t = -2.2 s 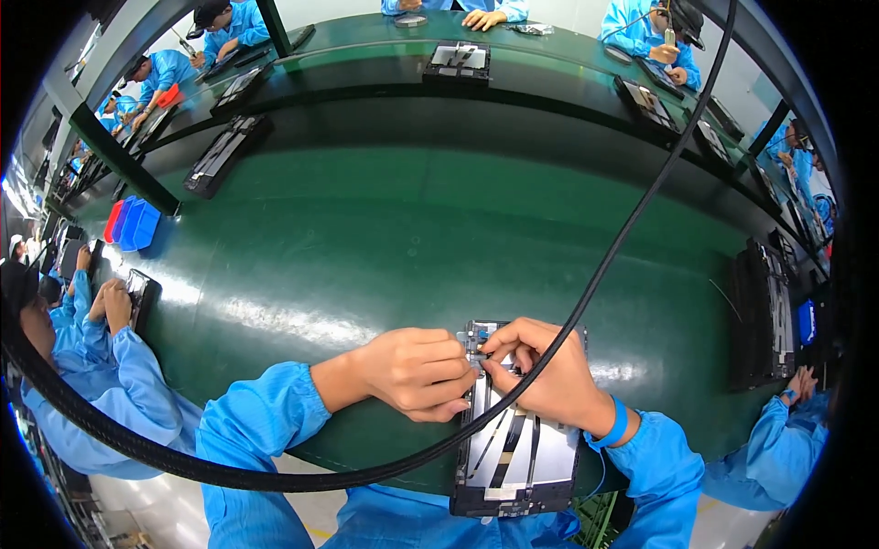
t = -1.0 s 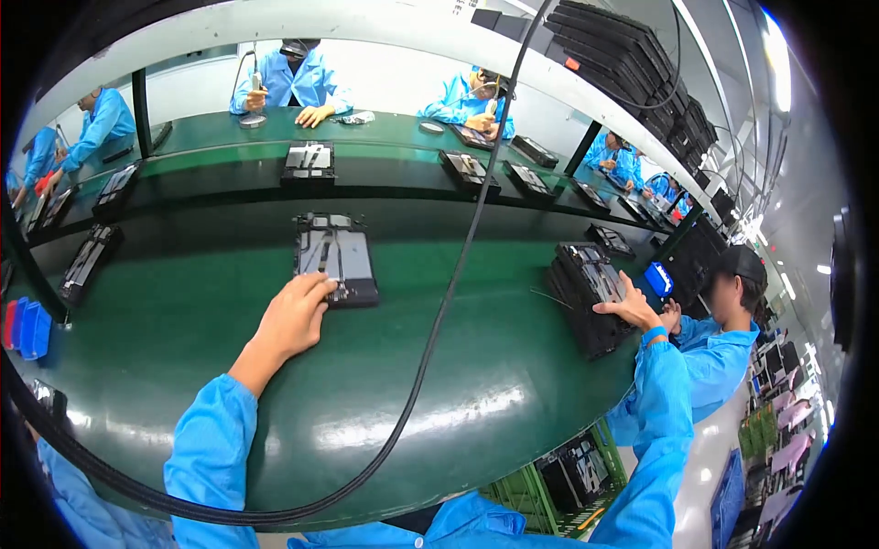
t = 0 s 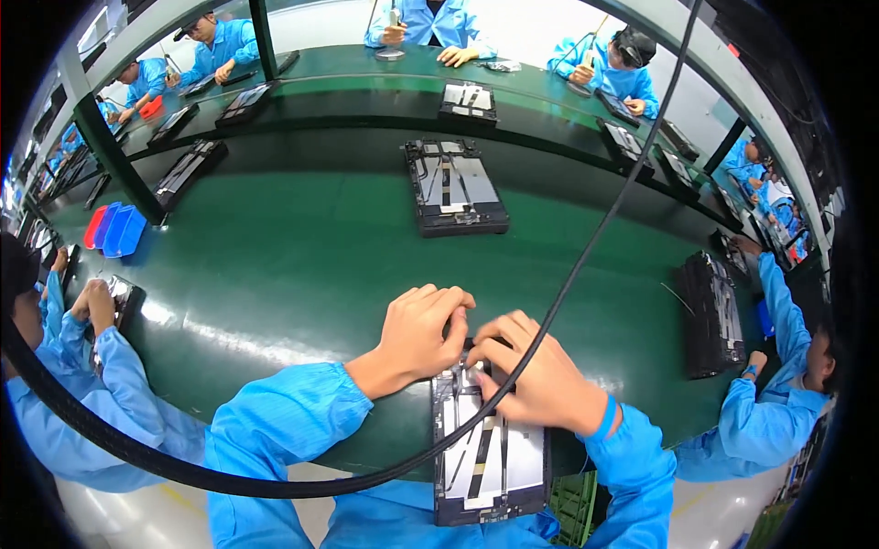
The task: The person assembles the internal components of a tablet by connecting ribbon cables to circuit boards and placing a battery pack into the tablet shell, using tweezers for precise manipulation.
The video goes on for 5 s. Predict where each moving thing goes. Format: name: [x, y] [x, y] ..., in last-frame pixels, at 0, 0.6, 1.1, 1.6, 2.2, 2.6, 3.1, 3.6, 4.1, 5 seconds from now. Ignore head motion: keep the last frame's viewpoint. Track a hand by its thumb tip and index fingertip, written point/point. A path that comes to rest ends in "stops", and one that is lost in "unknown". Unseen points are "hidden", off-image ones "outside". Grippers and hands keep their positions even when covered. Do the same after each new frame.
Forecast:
open black tablet assembly: [490, 432] [500, 413] [506, 411] [512, 415] [521, 413] [526, 410] [530, 412] [537, 413] [553, 414] [597, 407]
left hand: [459, 314]/[464, 309] [439, 415]/[487, 347] [439, 413]/[501, 351] [442, 412]/[495, 344] [451, 414]/[504, 351] [451, 405]/[488, 360] [441, 421]/[465, 406] [460, 436]/[470, 408] [469, 426]/[477, 404] [554, 452]/[577, 430]
right hand: [482, 379]/[478, 360] [485, 379]/[497, 365] [493, 394]/[504, 384] [503, 405]/[514, 399] [505, 405]/[516, 397] [514, 403]/[519, 395] [514, 409]/[523, 399] [522, 415]/[532, 408] [545, 412]/[551, 406] [589, 394]/[595, 389]

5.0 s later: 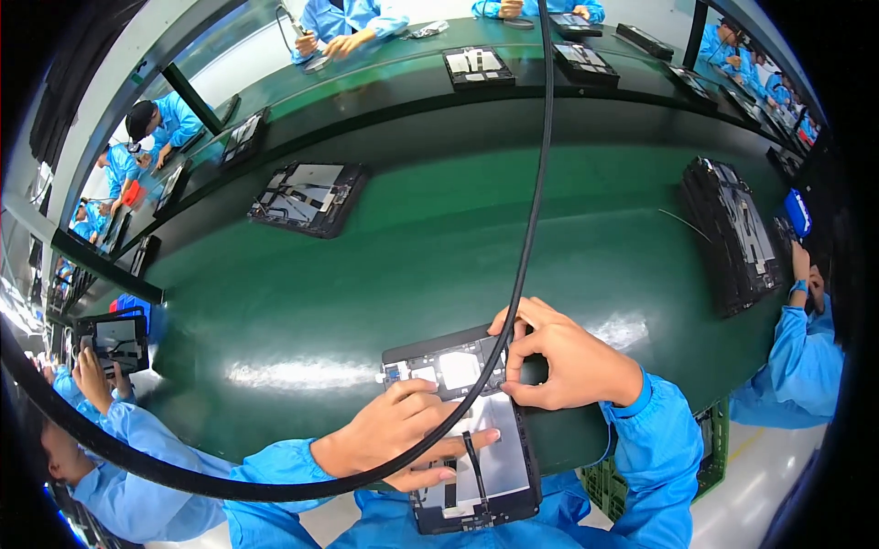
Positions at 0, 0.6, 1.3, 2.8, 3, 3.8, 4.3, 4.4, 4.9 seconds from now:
open black tablet assembly: [460, 428] [484, 419] [512, 408] [559, 391] [567, 388] [598, 370] [601, 366] [601, 366] [608, 369]
left hand: [452, 468]/[491, 439] [491, 449]/[518, 407] [535, 436]/[523, 415] [593, 413]/[563, 394] [595, 402]/[576, 386] [538, 422]/[540, 411] [558, 437]/[553, 433] [564, 440]/[552, 435] [574, 456]/[557, 450]
right hand: [511, 391]/[520, 382] [538, 389]/[548, 380] [533, 360]/[535, 350] [597, 356]/[563, 315] [600, 349]/[571, 312] [584, 414]/[572, 414] [593, 416]/[585, 406] [595, 414]/[587, 405] [595, 395]/[585, 395]

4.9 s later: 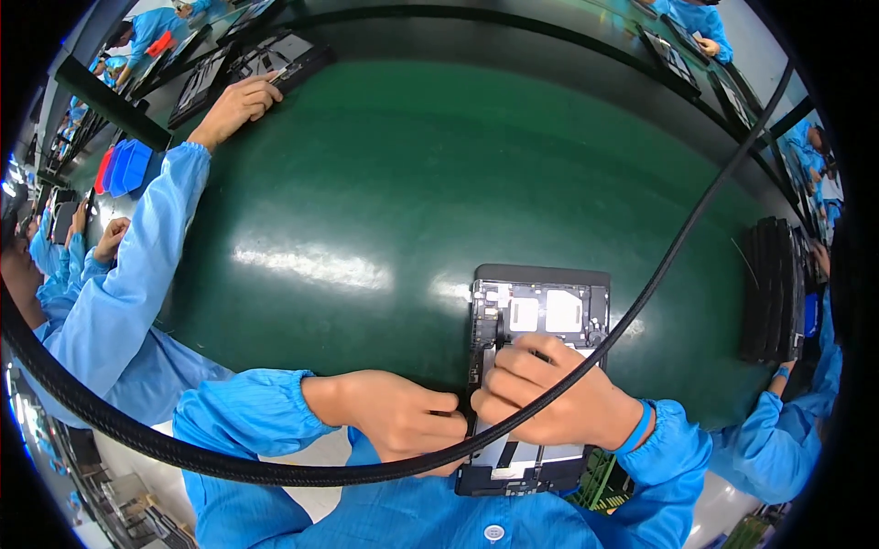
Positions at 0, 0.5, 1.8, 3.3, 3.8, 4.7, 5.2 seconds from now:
open black tablet assembly: [536, 380] [543, 371] [570, 341] [554, 362] [554, 382] [528, 334] [481, 66]
open black tablet assembly: hidden hidden hidden hidden hidden [804, 294] [780, 273]
left hand: [450, 455]/[436, 438] [441, 433]/[449, 403] [461, 380]/[457, 356] [441, 377]/[457, 336] [455, 360]/[464, 332] [434, 422]/[493, 391] [446, 137]/[466, 93]
right hand: [505, 402]/[490, 397] [512, 371]/[492, 361] [507, 331]/[493, 324] [487, 330]/[484, 321] [482, 324]/[482, 314] [729, 225]/[745, 197] [763, 300]/[795, 277]

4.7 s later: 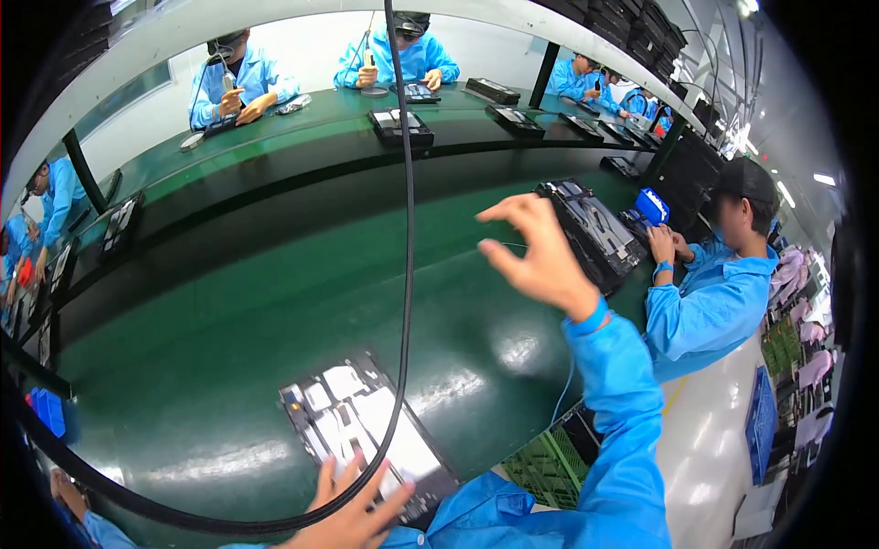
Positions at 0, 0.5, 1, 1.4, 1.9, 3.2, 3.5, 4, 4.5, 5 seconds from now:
open black tablet assembly: [364, 439] [252, 266] [219, 284] stops
open black tablet assembly: [593, 226] [584, 223] [520, 226] [391, 420] [384, 449] [385, 436] [381, 438] [385, 435] [392, 437] [408, 430]
left hand: [383, 534]/[401, 488] [261, 327]/[258, 286] [302, 376]/[304, 334] [351, 404]/[345, 359] [333, 414]/[332, 373] [339, 442]/[337, 379] [339, 438]/[338, 378] [344, 440]/[346, 372] [351, 436]/[348, 371] [365, 437]/[361, 411]
right hand: [487, 250]/[486, 219] [585, 255]/[608, 207] [530, 291]/[571, 204] [426, 479]/[425, 382] [360, 382]/[342, 364] [375, 391]/[374, 383] [371, 392]/[372, 384] [386, 400]/[385, 393] [401, 400]/[402, 393] [416, 402]/[417, 397]

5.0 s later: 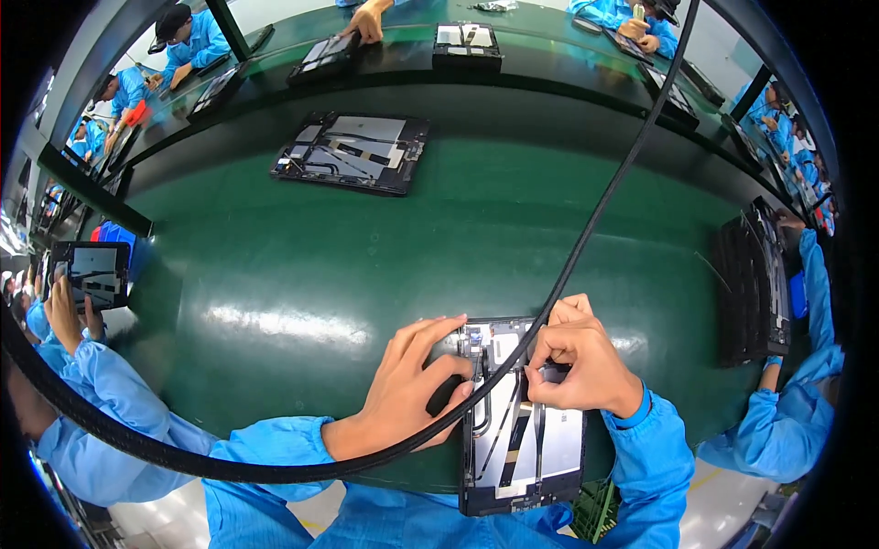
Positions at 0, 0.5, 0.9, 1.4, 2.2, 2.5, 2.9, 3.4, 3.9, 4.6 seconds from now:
open black tablet assembly: [521, 414] [537, 406] [551, 405] [579, 409] [596, 406] [600, 403] [606, 397] [615, 393] [620, 388] [621, 384]
left hand: [460, 390]/[471, 361] [478, 398]/[486, 383] [502, 414]/[508, 379] [514, 399]/[538, 383] [598, 426]/[630, 395] [608, 424]/[630, 390] [611, 423]/[632, 388] [622, 418]/[627, 389] [624, 412]/[628, 384] [628, 405]/[632, 374]
right hand: [535, 377]/[541, 373] [555, 377]/[565, 373] [567, 384]/[576, 379] [608, 375]/[616, 366] [637, 367]/[648, 360] [642, 364]/[650, 358] [645, 362]/[655, 355] [649, 346]/[654, 337] [640, 338]/[643, 330] [636, 333]/[637, 324]

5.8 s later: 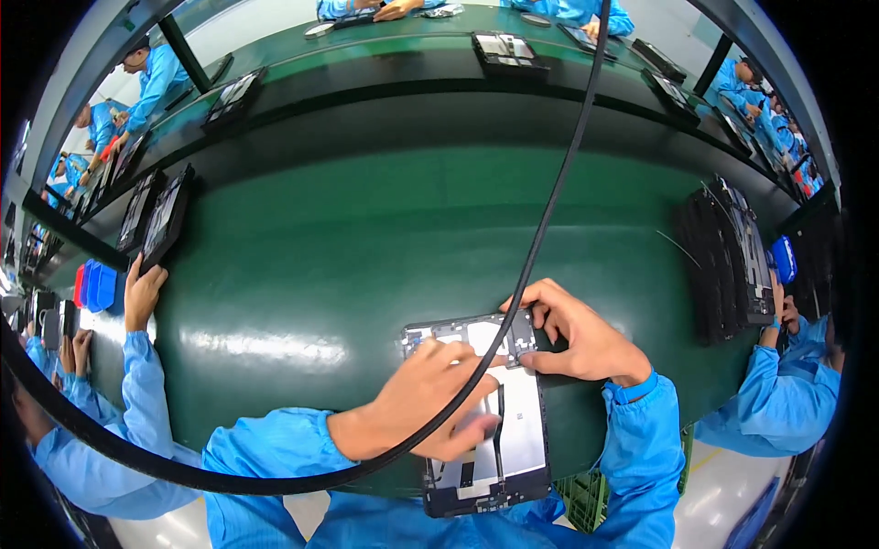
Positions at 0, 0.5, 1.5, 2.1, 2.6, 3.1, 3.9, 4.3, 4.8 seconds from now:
left hand: [486, 424]/[481, 388] [407, 441]/[410, 433] [414, 477]/[414, 465] [408, 471]/[416, 456] [398, 454]/[404, 437] [399, 447]/[406, 429] [396, 430]/[403, 415] [394, 422]/[397, 409] [394, 390]/[404, 377]
right hand: [531, 367]/[505, 312] [458, 444]/[438, 436] [465, 415]/[445, 411] [456, 397]/[437, 392] [443, 401]/[434, 395] [443, 401]/[433, 395] [429, 380]/[422, 372] [424, 381]/[412, 374] [430, 369]/[414, 360]

